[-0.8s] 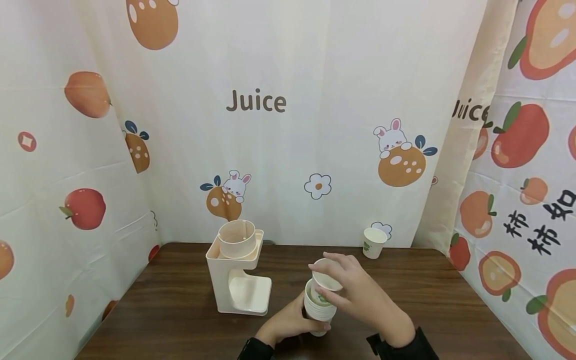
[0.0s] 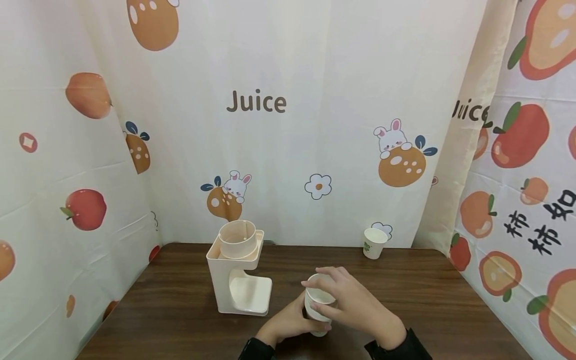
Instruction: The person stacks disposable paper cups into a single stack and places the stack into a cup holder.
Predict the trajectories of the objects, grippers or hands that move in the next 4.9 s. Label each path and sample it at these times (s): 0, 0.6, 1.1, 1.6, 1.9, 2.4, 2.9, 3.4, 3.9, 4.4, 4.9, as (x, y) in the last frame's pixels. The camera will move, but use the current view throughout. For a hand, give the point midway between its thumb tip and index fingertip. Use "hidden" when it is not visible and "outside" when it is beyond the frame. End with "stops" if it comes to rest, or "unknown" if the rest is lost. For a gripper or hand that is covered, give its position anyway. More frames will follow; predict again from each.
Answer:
right hand: (308, 298) (307, 300) (322, 287) (341, 273) (351, 263) (365, 247) (368, 236) (368, 233) (368, 236) (366, 237) (365, 241)

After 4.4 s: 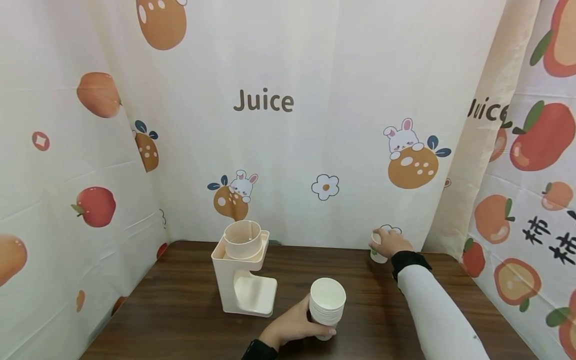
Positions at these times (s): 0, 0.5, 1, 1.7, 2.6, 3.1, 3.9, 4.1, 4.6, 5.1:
white paper cup with green logo: (378, 249) (378, 254) (372, 257) (365, 263) (359, 271) (353, 270) (339, 272) (335, 278) (330, 288) (324, 296)
right hand: (375, 240) (373, 244) (366, 247) (359, 252) (356, 261) (351, 259) (337, 271) (331, 277) (323, 288) (317, 301)

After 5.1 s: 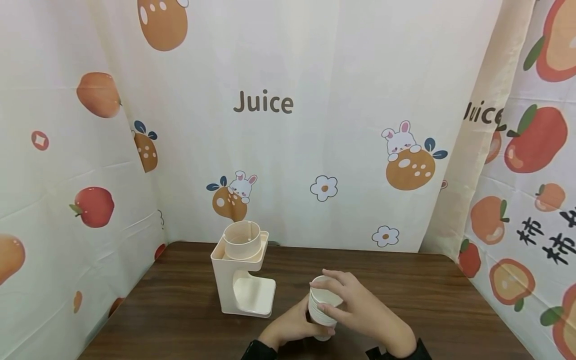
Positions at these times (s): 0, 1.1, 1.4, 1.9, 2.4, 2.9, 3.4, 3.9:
stack of white paper cups: (323, 315) (324, 308) (324, 309) (322, 308) (321, 304) (319, 293) (318, 285) (318, 280)
left hand: (331, 310) (327, 311) (324, 312) (319, 313) (317, 310) (315, 295) (315, 288) (315, 283)
right hand: (316, 301) (326, 299) (328, 310) (328, 312) (326, 309) (326, 297) (326, 291) (326, 283)

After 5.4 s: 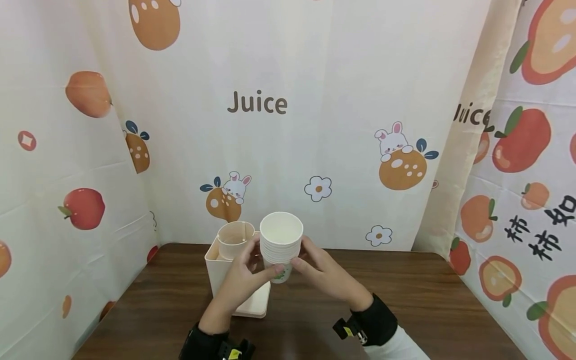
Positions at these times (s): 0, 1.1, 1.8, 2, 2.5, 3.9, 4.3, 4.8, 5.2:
stack of white paper cups: (281, 246) (248, 210) (237, 220) (236, 220) (238, 222) (237, 228) stops
left hand: (276, 252) (242, 217) (233, 223) (232, 225) (232, 227) (226, 231) (225, 231) (225, 226) (225, 226)
right hand: (289, 250) (259, 215) (249, 222) (247, 225) (246, 227) (248, 231) (247, 232) (246, 221) (243, 221)

